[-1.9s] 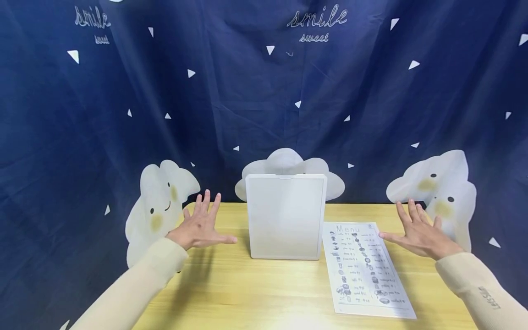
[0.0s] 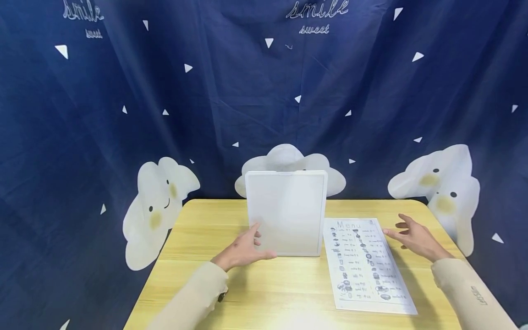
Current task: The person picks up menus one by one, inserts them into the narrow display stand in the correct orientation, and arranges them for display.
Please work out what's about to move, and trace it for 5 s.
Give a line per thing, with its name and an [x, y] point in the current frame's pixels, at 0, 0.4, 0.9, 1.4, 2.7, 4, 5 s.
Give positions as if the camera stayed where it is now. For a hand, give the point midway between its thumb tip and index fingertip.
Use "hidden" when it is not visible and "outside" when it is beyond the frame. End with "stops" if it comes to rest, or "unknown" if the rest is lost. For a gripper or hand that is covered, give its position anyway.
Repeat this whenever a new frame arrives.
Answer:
left hand: [266, 237] [272, 240] [279, 245] [286, 248] [302, 260] [317, 276] [323, 277]
right hand: [393, 224] [392, 226] [391, 228] [389, 231] [388, 243] [389, 254] [382, 262]

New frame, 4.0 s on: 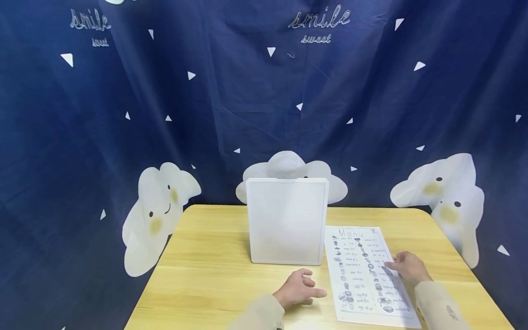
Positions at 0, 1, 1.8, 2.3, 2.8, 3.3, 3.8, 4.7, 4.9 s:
white paper menu sheet: [366, 272] [359, 268] [358, 270] [357, 269] [358, 266] [361, 265] [362, 261] [359, 257] [360, 256]
left hand: [318, 285] [324, 286] [321, 284] [321, 284] [321, 285] [320, 282] [317, 276] [314, 270] [314, 270]
right hand: [392, 263] [385, 272] [382, 271] unknown

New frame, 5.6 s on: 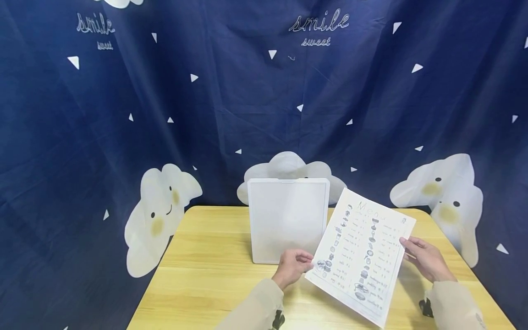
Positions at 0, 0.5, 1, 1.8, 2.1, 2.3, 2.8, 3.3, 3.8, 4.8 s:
white paper menu sheet: [363, 252] [364, 249] [365, 244] [365, 238] [364, 235] [363, 233] [361, 229] [359, 222] [355, 217] [344, 203]
left hand: [313, 266] [312, 263] [312, 258] [309, 253] [307, 249] [306, 248] [304, 245] [301, 239] [299, 234] [287, 221]
right hand: [400, 241] [403, 238] [407, 234] [407, 228] [406, 225] [405, 222] [405, 217] [403, 213] [401, 208] [389, 196]

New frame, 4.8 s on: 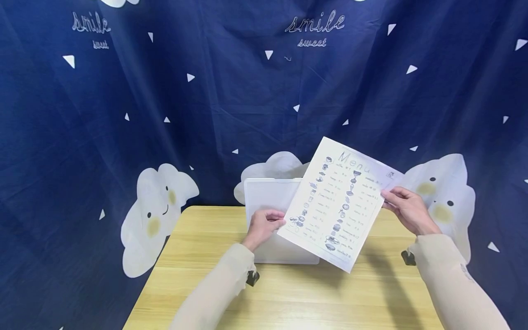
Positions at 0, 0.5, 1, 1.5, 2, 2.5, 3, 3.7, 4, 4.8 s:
white paper menu sheet: [340, 202] [336, 196] [332, 192] [326, 187] [321, 182] [318, 175] [315, 163] [310, 152] [308, 149] [300, 136]
left hand: [284, 220] [280, 216] [276, 213] [272, 211] [268, 207] [263, 201] [259, 190] [254, 181] [252, 178] [248, 166]
right hand: [384, 194] [379, 188] [375, 184] [369, 177] [364, 170] [360, 161] [356, 149] [350, 136] [348, 134] [345, 118]

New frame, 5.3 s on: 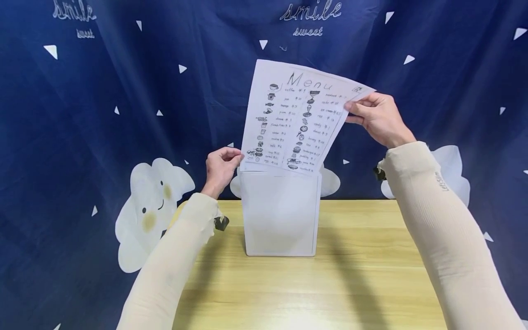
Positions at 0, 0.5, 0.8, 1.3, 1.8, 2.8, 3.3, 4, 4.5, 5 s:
white paper menu sheet: [295, 121] [295, 113] [296, 109] [296, 109] [297, 111] [292, 118] stops
right hand: [343, 101] [344, 90] [345, 85] [345, 84] [347, 86] [339, 94] [336, 95] [344, 64] [344, 63] [349, 63]

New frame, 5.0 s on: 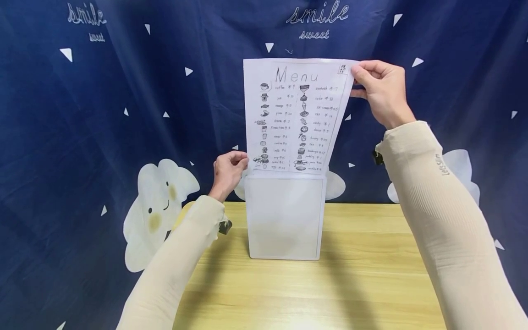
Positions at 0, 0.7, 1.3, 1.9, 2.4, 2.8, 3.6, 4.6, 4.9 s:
white paper menu sheet: [293, 119] [290, 123] [287, 127] [287, 131] [287, 134] [287, 136] [287, 139] [286, 146] [285, 149]
right hand: [350, 67] [345, 71] [339, 75] [338, 79] [336, 84] [334, 86] [334, 90] [333, 98] [331, 100]

